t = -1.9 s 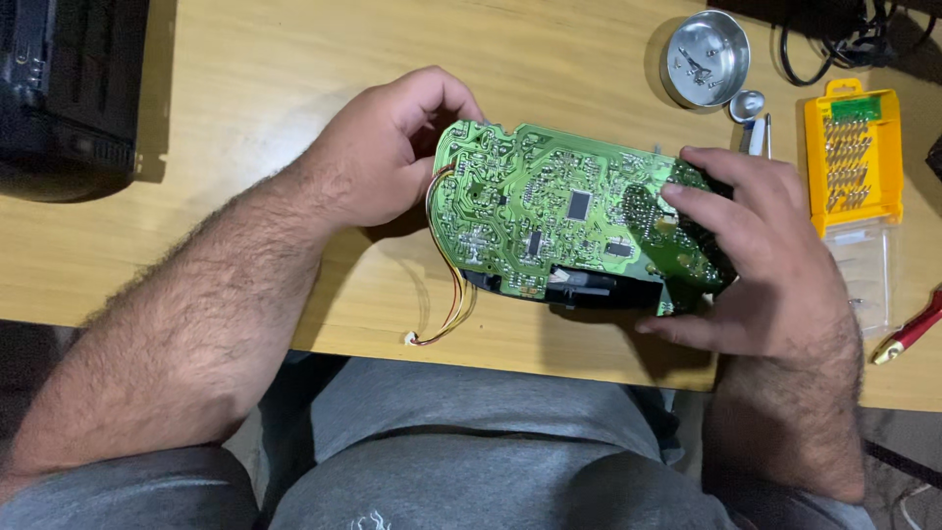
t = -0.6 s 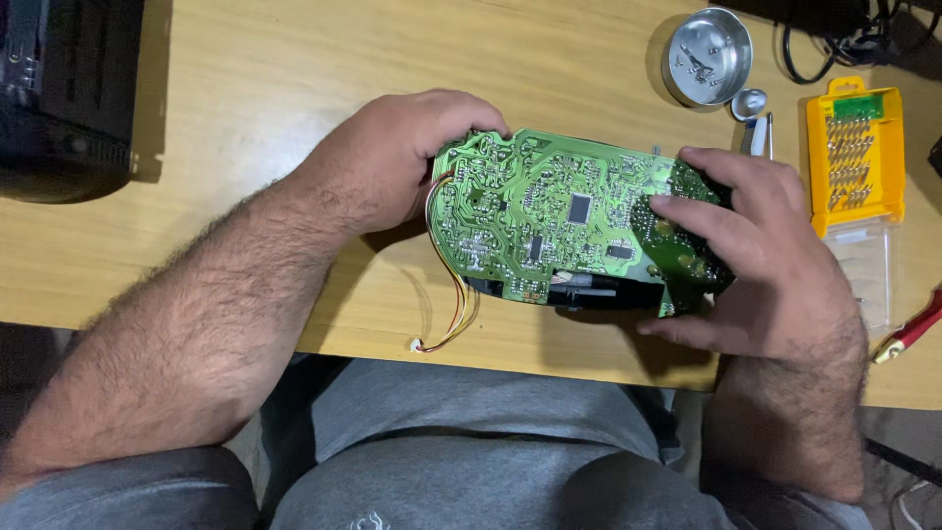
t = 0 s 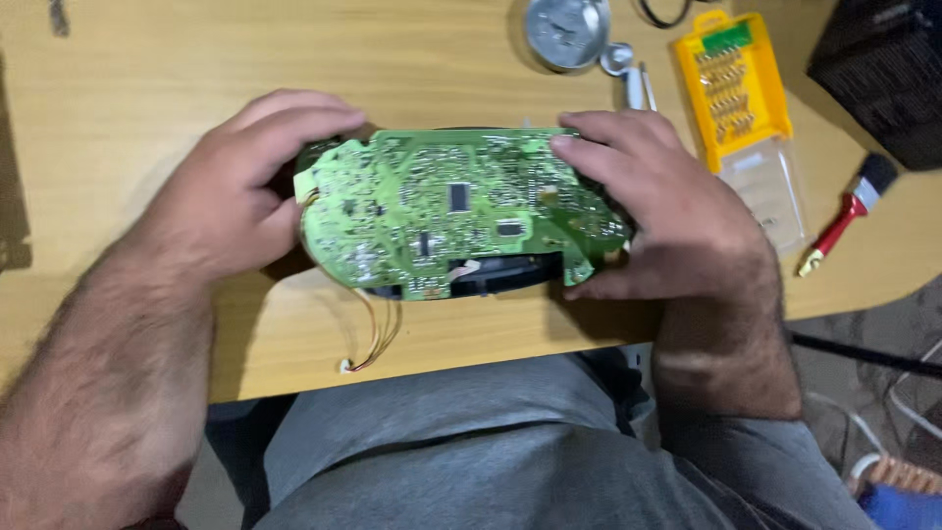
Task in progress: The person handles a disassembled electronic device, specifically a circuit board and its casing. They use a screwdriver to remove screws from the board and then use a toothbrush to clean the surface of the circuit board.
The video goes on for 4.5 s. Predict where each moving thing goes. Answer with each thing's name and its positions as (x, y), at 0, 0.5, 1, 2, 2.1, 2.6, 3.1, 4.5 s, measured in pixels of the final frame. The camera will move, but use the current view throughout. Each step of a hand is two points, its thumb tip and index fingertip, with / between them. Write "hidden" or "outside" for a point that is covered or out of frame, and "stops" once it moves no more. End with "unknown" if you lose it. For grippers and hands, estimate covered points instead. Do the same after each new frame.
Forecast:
green circuit board on black casing: (461, 211) (463, 211) (469, 211) (472, 208) (474, 206) (468, 209) (468, 209) (461, 231)
left hand: (299, 193)/(366, 117) (339, 279)/(352, 109) (353, 289)/(365, 134) (361, 306)/(373, 128) (361, 308)/(368, 125) (381, 233)/(329, 117) (377, 232)/(340, 136) (377, 260)/(348, 143)
right hand: (577, 292)/(554, 137) (582, 301)/(543, 149) (591, 291)/(570, 133) (590, 284)/(557, 141) (592, 288)/(559, 141) (582, 187)/(597, 94) (569, 206)/(576, 122) (579, 295)/(551, 162)

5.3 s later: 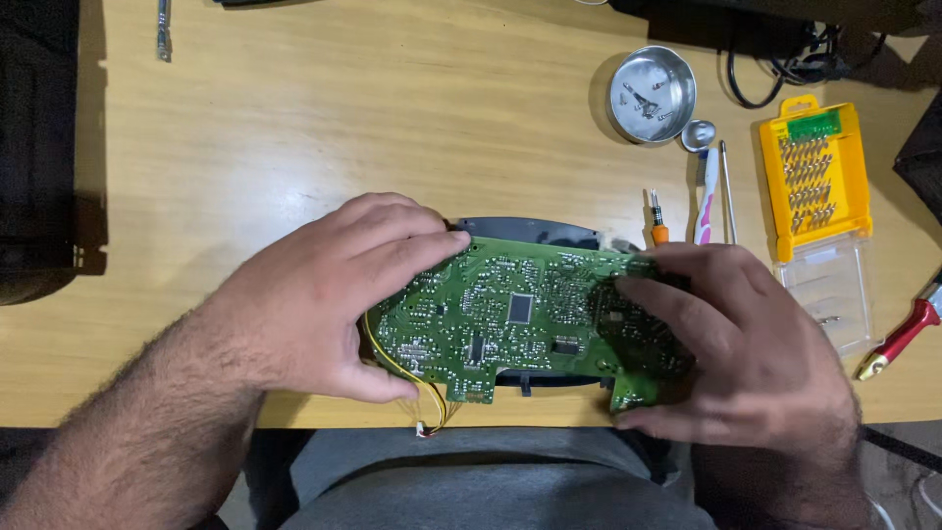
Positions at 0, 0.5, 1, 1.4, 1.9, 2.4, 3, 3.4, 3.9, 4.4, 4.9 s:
red and orange precision screwdriver: (661, 238) (661, 238) (661, 238) (661, 238) (661, 238) (661, 238) (661, 238) (677, 244) (864, 257) outside (938, 330)
left hand: (407, 404)/(465, 242) (411, 409)/(466, 243) (450, 426)/(488, 267) (443, 398)/(492, 261) (450, 419)/(487, 266) (461, 426)/(491, 272) (373, 308)/(410, 191) (368, 263)/(412, 193) (359, 263)/(408, 193) (327, 171)/(362, 166) (345, 169)/(368, 164)
right hand: (615, 430)/(632, 281) (625, 430)/(631, 262) (628, 447)/(623, 270) (639, 408)/(622, 287) (638, 415)/(620, 280) (642, 421)/(623, 287) (903, 214)/(900, 211) (689, 328)/(652, 267) (834, 248)/(845, 230) outside outside/(934, 316)

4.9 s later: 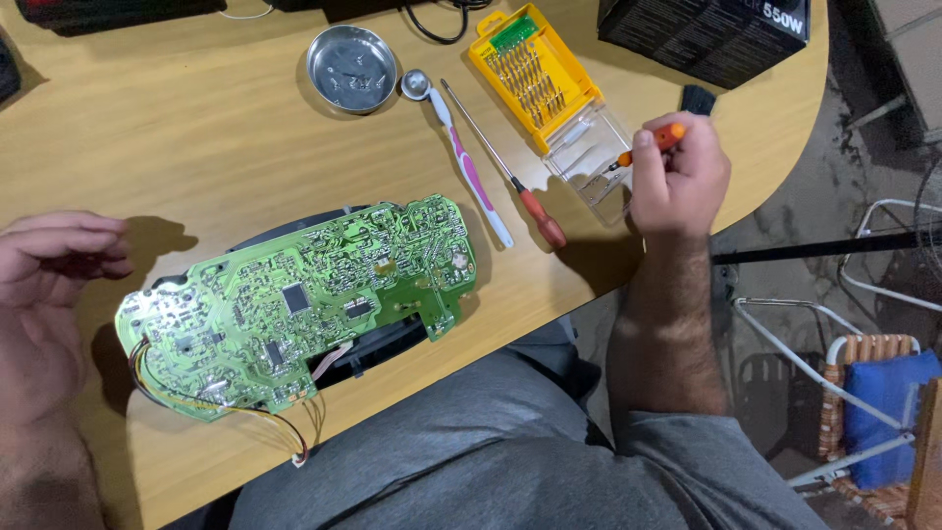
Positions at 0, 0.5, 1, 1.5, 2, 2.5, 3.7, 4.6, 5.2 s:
red and orange precision screwdriver: (649, 147) (676, 135) (152, 199) (152, 261) (154, 314) (143, 330) (149, 348) (164, 413) (147, 453)
left hand: (61, 260)/(97, 245) (15, 301)/(93, 233) (131, 339)/(49, 232) (134, 308)/(122, 294) (137, 311)/(116, 321) (128, 308)/(107, 327) (136, 331)/(127, 326) (32, 416)/(7, 364) (163, 415)/(118, 305)
right hand: (650, 135)/(643, 138) (716, 111)/(705, 108) (174, 195)/(158, 143) (189, 275)/(170, 211) (196, 340)/(161, 284) (176, 359)/(160, 303) (176, 367)/(165, 325) (214, 429)/(136, 381) (184, 453)/(103, 437)

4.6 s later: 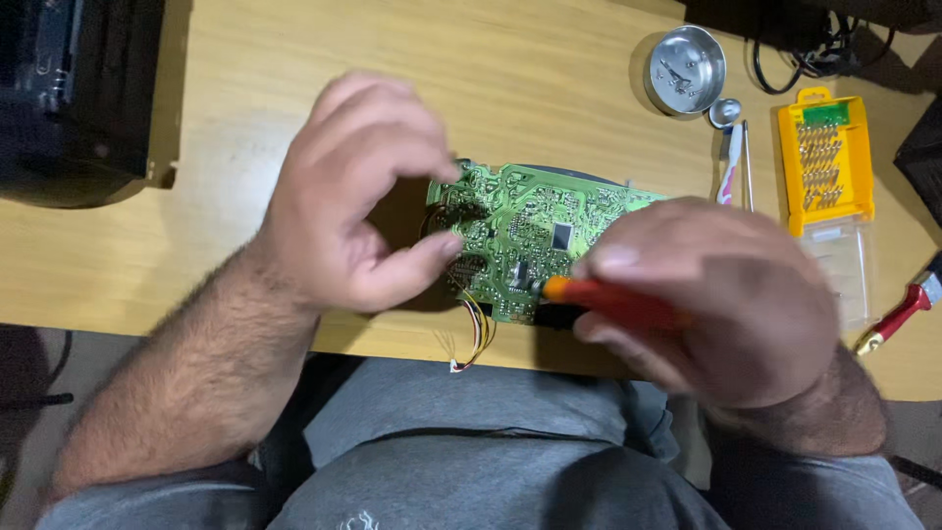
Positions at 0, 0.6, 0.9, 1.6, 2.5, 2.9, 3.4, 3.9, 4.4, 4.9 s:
red and orange precision screwdriver: (606, 299) (519, 312) (516, 312) (485, 316) (486, 312) (469, 312) (486, 312) (499, 313) (483, 318) (493, 312)
left hand: (457, 233)/(449, 181) (451, 279)/(484, 175) stops
right hand: (576, 327)/(590, 260) (504, 326)/(497, 281) (499, 326)/(492, 284) (502, 306)/(482, 294) (499, 335)/(470, 316) (499, 328)/(467, 322) (504, 336)/(497, 304) (484, 346)/(493, 324) (479, 349)/(488, 323) (488, 334)/(495, 322)

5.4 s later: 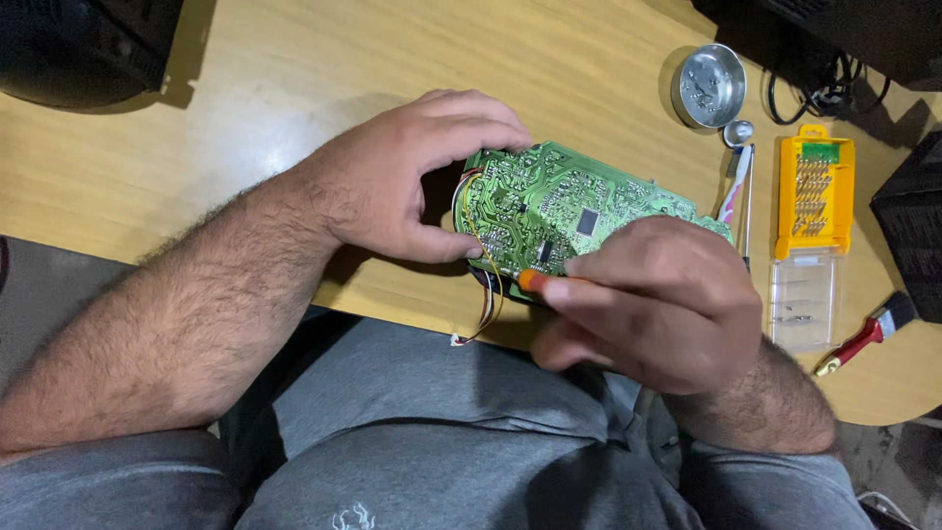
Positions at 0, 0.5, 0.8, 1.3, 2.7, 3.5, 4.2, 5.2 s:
red and orange precision screwdriver: (536, 281) (521, 271) (535, 276) (549, 273) hidden (554, 307) (538, 269) hidden
left hand: (478, 246)/(531, 143) (478, 249)/(531, 143) (480, 248)/(532, 141) (478, 249)/(532, 142) (480, 247)/(533, 141) (480, 246)/(534, 141) (457, 248)/(509, 202) (466, 227)/(500, 190)
right hand: (516, 340)/(550, 277) (540, 338)/(527, 260) (521, 303)/(550, 273) (517, 304)/(547, 282) (532, 319)/(530, 293) (560, 305)/(532, 280) (544, 260)/(533, 224) (550, 322)/(527, 319)

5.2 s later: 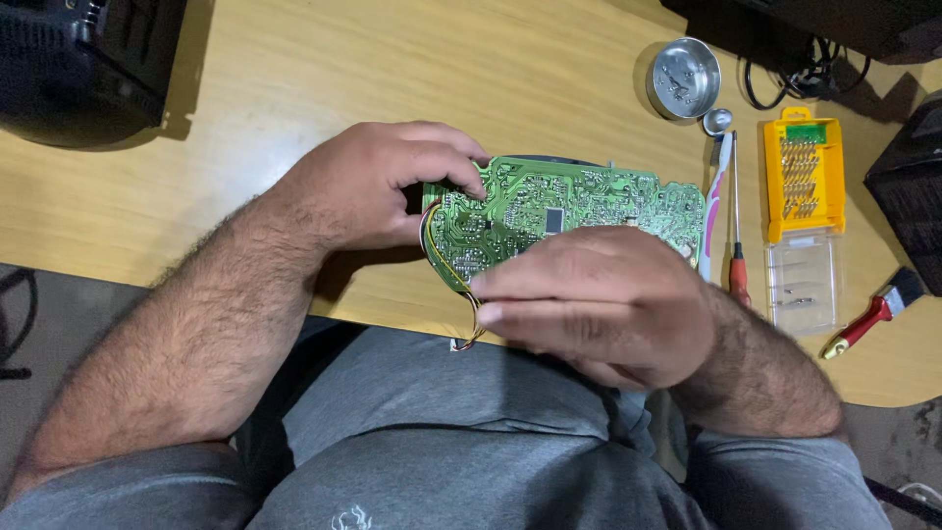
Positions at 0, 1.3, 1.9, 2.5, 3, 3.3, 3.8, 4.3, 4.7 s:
green circuit board on black casing: (559, 234) (552, 240) (547, 221) (549, 218) (552, 219) (560, 223) (571, 225) (563, 257) (537, 269)
red and orange precision screwdriver: hidden hidden outside (884, 310) (875, 299) (869, 292) (860, 280) (916, 286) (743, 272)
left hand: (451, 232)/(479, 194) (457, 228)/(481, 194) (440, 177)/(485, 155) (461, 185)/(490, 134) (458, 191)/(489, 134) (446, 180)/(492, 145) (448, 231)/(502, 146) (433, 225)/(441, 185) (479, 149)/(495, 145)
right hand: (523, 313)/(494, 309) (497, 327)/(489, 310) outside (854, 301)/(844, 313) (845, 307)/(844, 324) (849, 306)/(846, 319) (846, 307)/(840, 312) (907, 301)/(886, 286) (723, 267)/(700, 259)

